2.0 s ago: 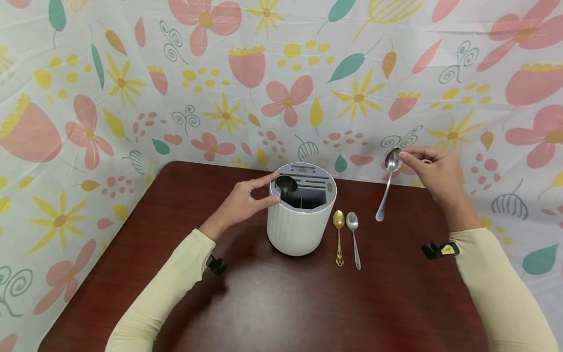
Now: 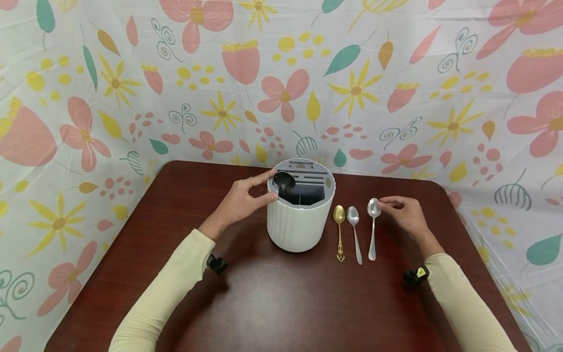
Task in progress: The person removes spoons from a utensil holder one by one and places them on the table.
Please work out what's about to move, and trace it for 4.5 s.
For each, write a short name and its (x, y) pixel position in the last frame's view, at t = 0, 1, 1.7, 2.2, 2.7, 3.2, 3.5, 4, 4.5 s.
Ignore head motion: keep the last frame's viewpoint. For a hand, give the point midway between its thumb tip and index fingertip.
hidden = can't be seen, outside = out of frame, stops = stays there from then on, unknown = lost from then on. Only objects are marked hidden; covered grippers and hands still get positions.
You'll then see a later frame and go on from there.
right hand: (388, 203) (384, 206) (383, 210) (387, 205) (387, 188) (372, 173) (355, 170) (328, 170) (307, 174)

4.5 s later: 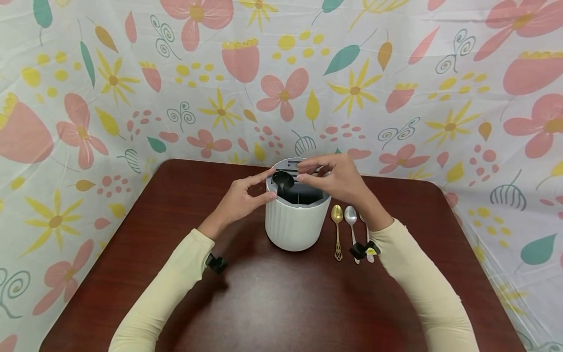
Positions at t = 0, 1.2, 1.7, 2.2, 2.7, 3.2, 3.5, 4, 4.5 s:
spoon with white patterned handle: (285, 183) (284, 183) (285, 182) (290, 180) (293, 179) (297, 174) (300, 167) (309, 143) (334, 140)
right hand: (307, 173) (300, 181) (301, 178) (305, 172) (309, 165) (316, 155) (322, 143) (336, 117) (362, 110)

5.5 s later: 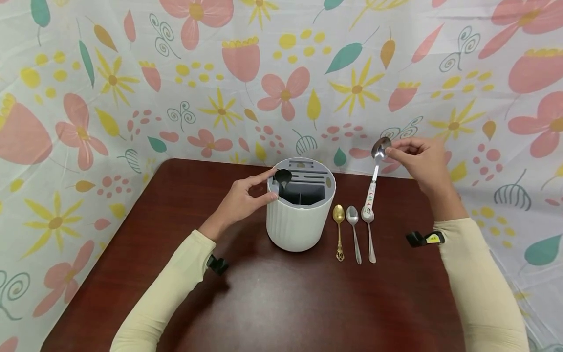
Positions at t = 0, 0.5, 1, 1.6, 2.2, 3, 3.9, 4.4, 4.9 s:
spoon with white patterned handle: (376, 174) (380, 198) (388, 212) (391, 223) (388, 227) (386, 229) (385, 233) stops
right hand: (396, 150) (398, 173) (405, 187) (408, 199) (405, 204) (401, 208) (398, 211) (399, 209) (394, 190)

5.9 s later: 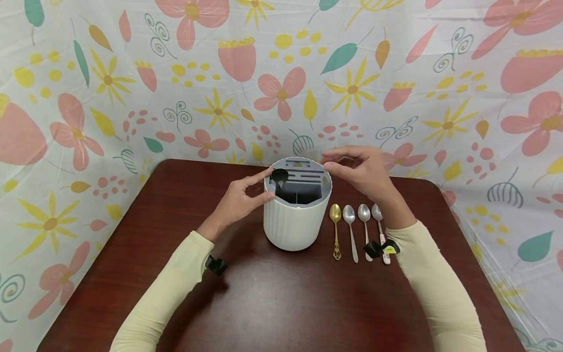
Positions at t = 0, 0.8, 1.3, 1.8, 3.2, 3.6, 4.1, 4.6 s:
long slim silver spoon: (280, 180) (280, 180) (278, 180) (277, 180) (282, 178) (286, 173) (292, 163) (305, 145)
right hand: (334, 162) (297, 166) (292, 169) (289, 173) (296, 165) (302, 152) (311, 133) (330, 107)

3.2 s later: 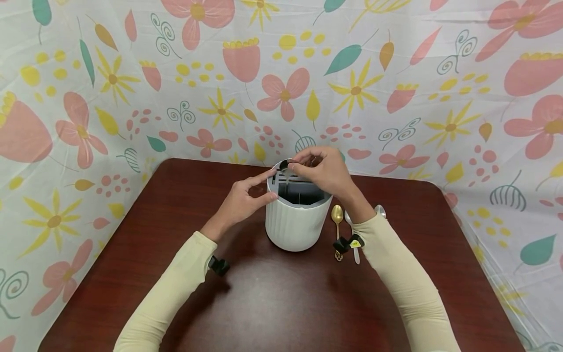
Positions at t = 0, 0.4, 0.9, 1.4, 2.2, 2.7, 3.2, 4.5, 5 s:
long slim silver spoon: (285, 178) (289, 173) (296, 163) (309, 145) (359, 142) (383, 162) (395, 179) (405, 223) (405, 226)
right hand: (299, 165) (305, 153) (315, 133) (334, 107) (386, 104) (408, 129) (418, 151) (419, 195) (419, 199)

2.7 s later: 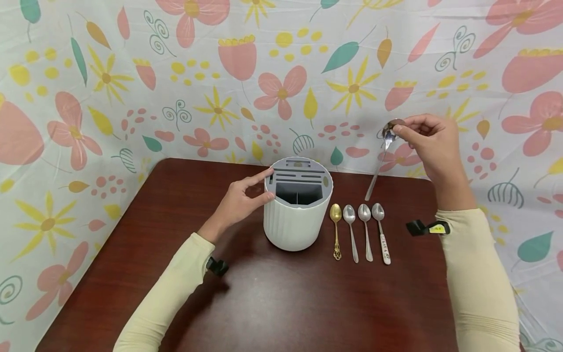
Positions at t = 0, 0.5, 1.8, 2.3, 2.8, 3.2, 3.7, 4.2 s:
long slim silver spoon: (381, 160) (393, 178) (403, 221) (403, 224) (403, 225) (399, 228) stops
right hand: (407, 127) (416, 149) (417, 193) (417, 197) (417, 198) (408, 201) (407, 205) (407, 207)

